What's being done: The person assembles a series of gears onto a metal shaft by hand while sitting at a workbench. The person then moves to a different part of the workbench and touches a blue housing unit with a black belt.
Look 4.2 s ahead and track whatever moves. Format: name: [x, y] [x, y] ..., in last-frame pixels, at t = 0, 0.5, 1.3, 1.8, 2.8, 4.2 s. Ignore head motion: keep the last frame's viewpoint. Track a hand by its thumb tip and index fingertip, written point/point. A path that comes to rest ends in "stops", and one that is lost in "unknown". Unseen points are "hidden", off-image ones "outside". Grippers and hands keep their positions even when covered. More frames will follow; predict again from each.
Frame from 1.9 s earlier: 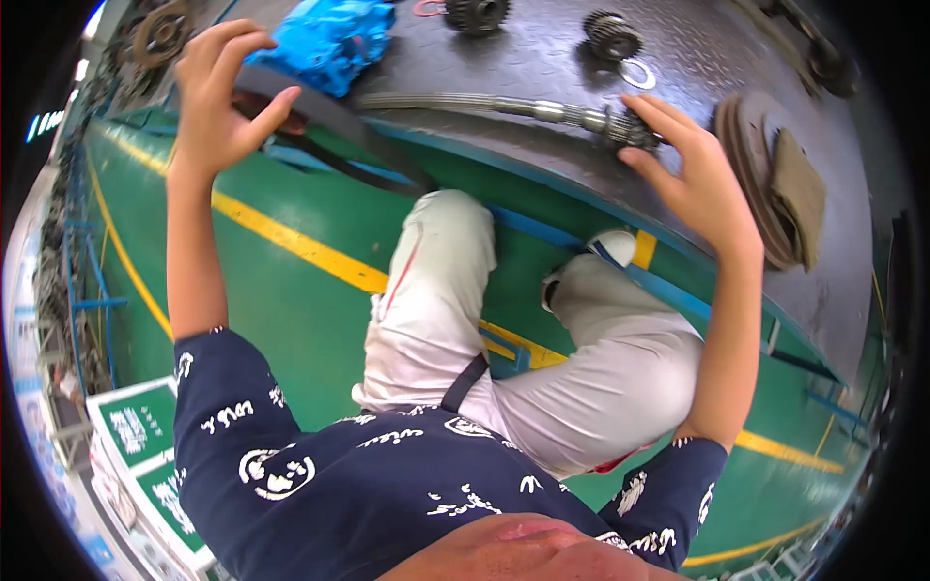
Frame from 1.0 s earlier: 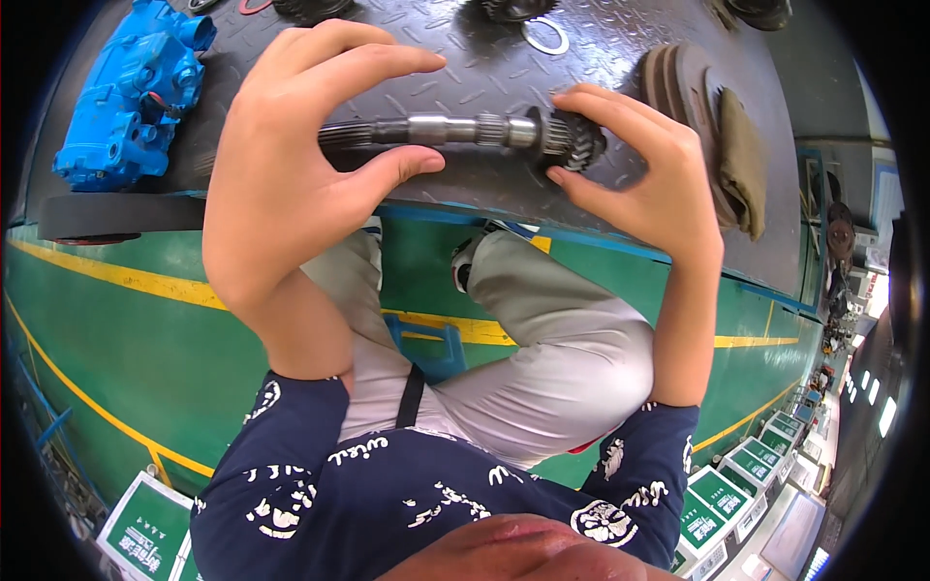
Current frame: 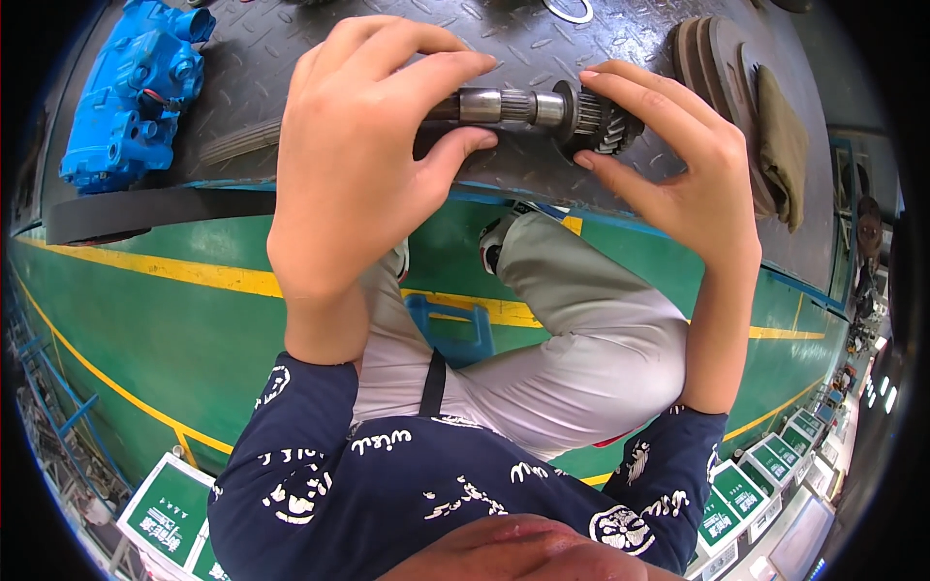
splined steel shaft: [448, 106] [451, 104] [450, 99] [405, 64] [409, 65] [411, 70]
small helical gear: [603, 121] [619, 123] [625, 126] [675, 109] [639, 112] [634, 109]
left hand: [464, 122]/[479, 68] [462, 122]/[480, 77] [330, 120]/[338, 83] [272, 112]/[275, 84] [312, 103]/[306, 66] [346, 87]/[332, 69]
right hand: [607, 149]/[595, 79] [619, 148]/[613, 88] [618, 150]/[614, 86] [673, 139]/[678, 70] [632, 139]/[627, 54] [585, 91]/[573, 42]

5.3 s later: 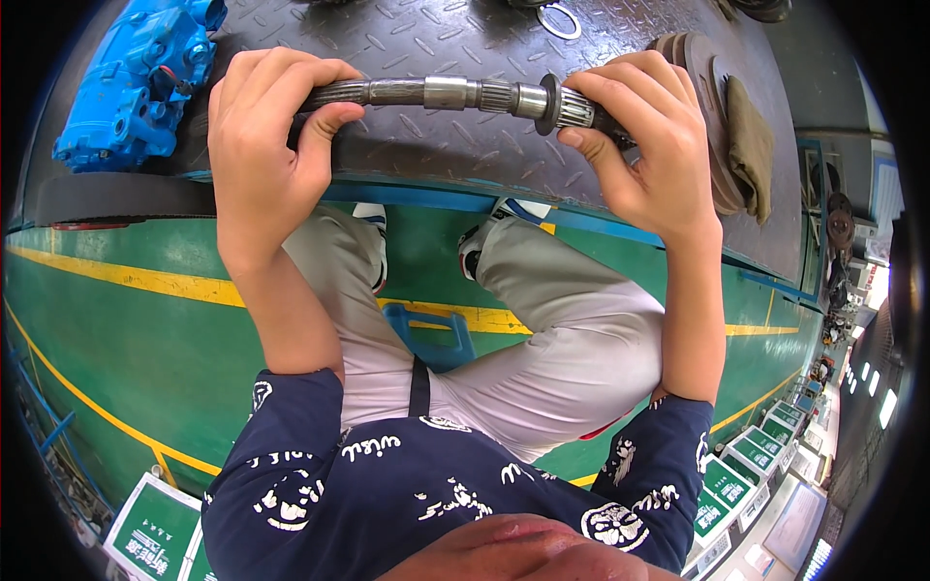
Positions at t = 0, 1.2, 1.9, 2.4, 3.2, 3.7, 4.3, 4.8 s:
splined steel shaft: [418, 92] [418, 98] [406, 98] [398, 98] [391, 101] [401, 105] [393, 105] [402, 97]
double-toothed gear with shiny hub: hidden hidden hidden outside [497, 4] [497, 4] [509, 10] outside
dark helical gear with cone collar: hidden hidden hidden outside [571, 6] [591, 42] [585, 34] [580, 28]
brass synchronizer ring: hidden hidden hidden hidden hidden [569, 43] [543, 47] [515, 52]
left hand: [357, 100]/[347, 78] [354, 100]/[348, 79] [351, 102]/[350, 79] [368, 106]/[358, 80] [362, 109]/[355, 84] [361, 112]/[354, 86] [371, 114]/[355, 84] [360, 107]/[350, 84]
right hand: [565, 133]/[580, 87] [569, 135]/[572, 119] [601, 116]/[606, 112] outside [551, 30]/outside [586, 60]/[595, 7] [520, 45]/outside [601, 36]/outside

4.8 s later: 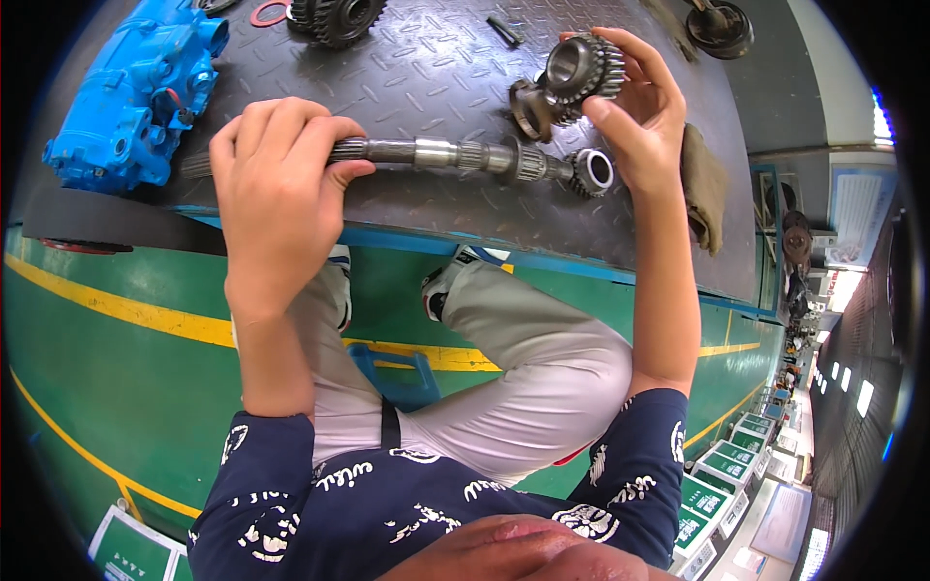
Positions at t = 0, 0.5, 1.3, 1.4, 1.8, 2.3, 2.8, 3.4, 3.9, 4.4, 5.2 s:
splined steel shaft: [395, 151] [402, 118] [410, 143] [416, 141] [421, 150] [424, 150] [429, 150] [422, 145] [418, 146] [432, 156] [397, 127]
double-toothed gear with shiny hub: [584, 70] [614, 118] [633, 154] [622, 143] [595, 149] [607, 171] [586, 182] [568, 173] [557, 166] [584, 184] [681, 143]
left hand: [356, 157]/[348, 134] [341, 136]/[327, 112] [355, 164]/[343, 129] [363, 161]/[348, 128] [389, 166]/[367, 134] [372, 158]/[357, 130] [376, 153]/[372, 126] [373, 152]/[370, 125] [371, 155]/[369, 125] [373, 157]/[369, 132] [352, 141]/[342, 116]
right hand: [579, 101]/[596, 25] [631, 142]/[622, 62] [639, 220]/[652, 81] [655, 180]/[636, 87] [634, 189]/[611, 90] [579, 226]/[641, 119] [610, 249]/[679, 138] [625, 166]/[603, 108] [615, 152]/[601, 94] [629, 333]/[595, 284] [659, 155]/[700, 101]

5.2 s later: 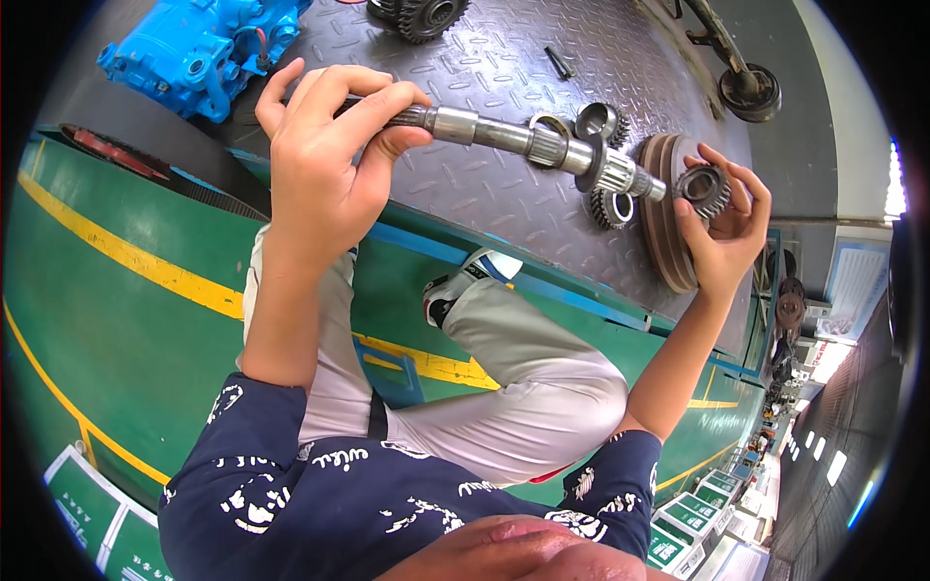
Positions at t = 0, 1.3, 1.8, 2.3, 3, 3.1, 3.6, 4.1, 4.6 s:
splined steel shaft: [462, 126] [455, 152] [471, 154] [466, 156] [466, 155] [466, 155] [461, 154] [453, 151] [452, 138]
double-toothed gear with shiny hub: [702, 192] [496, 96] stops
dark helical gear with cone collar: [602, 125] [602, 125] [612, 146] [620, 156] [623, 153] [627, 172] [606, 206] [614, 203] [609, 189]
left hand: [418, 129]/[414, 103] [436, 160]/[436, 127] [472, 154]/[479, 129] [442, 137]/[463, 121] [448, 149]/[470, 133] [451, 152]/[473, 135] [463, 173]/[483, 136] [452, 161]/[470, 136] [451, 150]/[473, 124]
right hand: [680, 200]/[724, 158] [542, 120]/[541, 56] [609, 158]/[610, 107] [611, 171]/[631, 134] [612, 176]/[629, 116] [619, 199]/[634, 131] [610, 238]/[611, 160] [614, 238]/[621, 156] [602, 232]/[635, 139]

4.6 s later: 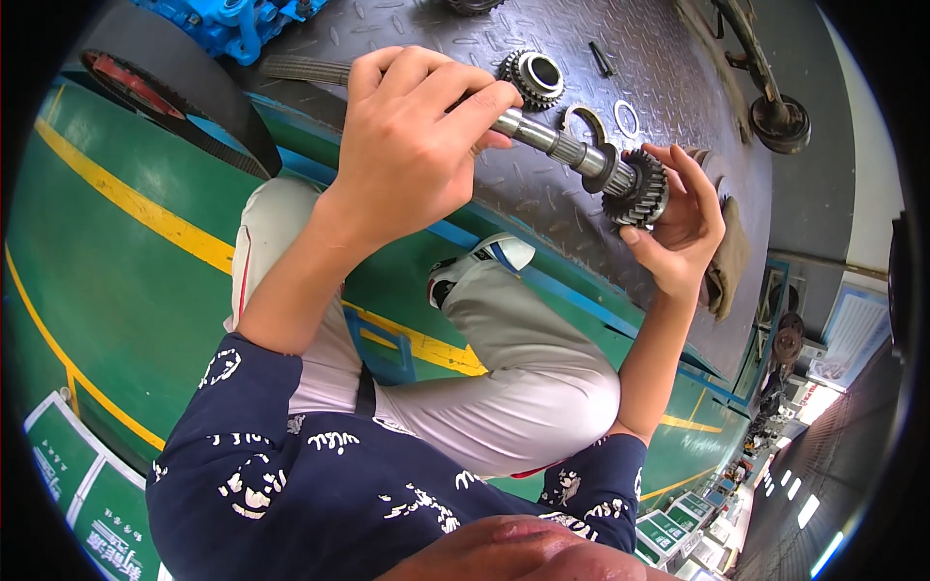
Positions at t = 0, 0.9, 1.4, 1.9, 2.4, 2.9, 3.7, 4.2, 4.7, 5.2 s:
splined steel shaft: [487, 112] [494, 126] [501, 130] [488, 120] [489, 124] [486, 121] [490, 123] [487, 123] [486, 122] [469, 117]
dark helical gear with cone collar: [636, 189] [606, 185] [598, 178] [603, 179] [598, 186] [597, 179] [600, 185] [714, 211] [624, 154] [622, 151]
left hand: [484, 124]/[510, 101] [488, 136]/[515, 113] [488, 134]/[507, 111] [484, 131]/[507, 108] [481, 135]/[504, 111] [481, 130]/[504, 109] [480, 129]/[505, 108] [490, 133]/[509, 114] [514, 159]/[521, 121] [512, 157]/[520, 131]
right hand: [624, 231]/[669, 143] [590, 224]/[626, 140] [688, 273]/[692, 205] [590, 215]/[622, 144] [631, 246]/[630, 211] [607, 206]/[618, 147] [578, 223]/[607, 142] [678, 218]/[740, 190] [620, 180]/[629, 126] [550, 60]/[552, 5]

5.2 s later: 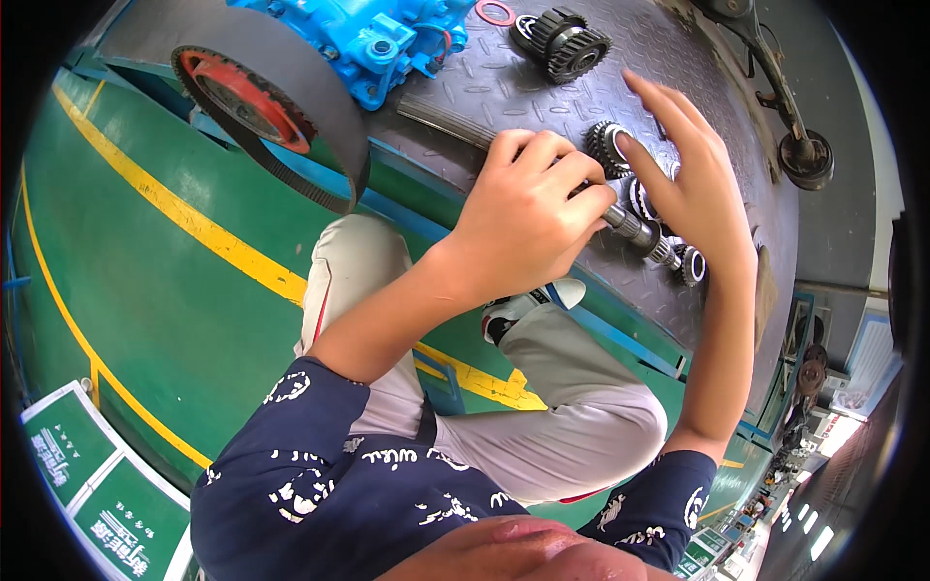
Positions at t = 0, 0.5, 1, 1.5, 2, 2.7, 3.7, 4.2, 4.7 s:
splined steel shaft: [559, 182] [559, 185] [567, 178] [566, 173] [563, 173] [561, 173] [586, 192] [583, 197] [580, 185]
black splined hub gear: [575, 54] [579, 44] [617, 81] [548, 75] [536, 96] stops
wide dark gear: [552, 35] [562, 51] [594, 101] [614, 101] stops
left hand: [594, 220]/[604, 199] [579, 240]/[588, 225] [577, 242]/[588, 228] [577, 235]/[590, 223] [576, 234]/[589, 222] [529, 181]/[550, 161] [550, 120]/[575, 90] [572, 125]/[577, 56] [553, 191]/[585, 169]
right hand: [630, 135]/[632, 82] [549, 56]/[561, 22] [600, 97]/[612, 66] [536, 98]/[545, 66] [531, 125]/[528, 42] [674, 226]/[676, 189] [663, 261]/[669, 232] [658, 265]/[667, 237] [670, 262]/[673, 245]

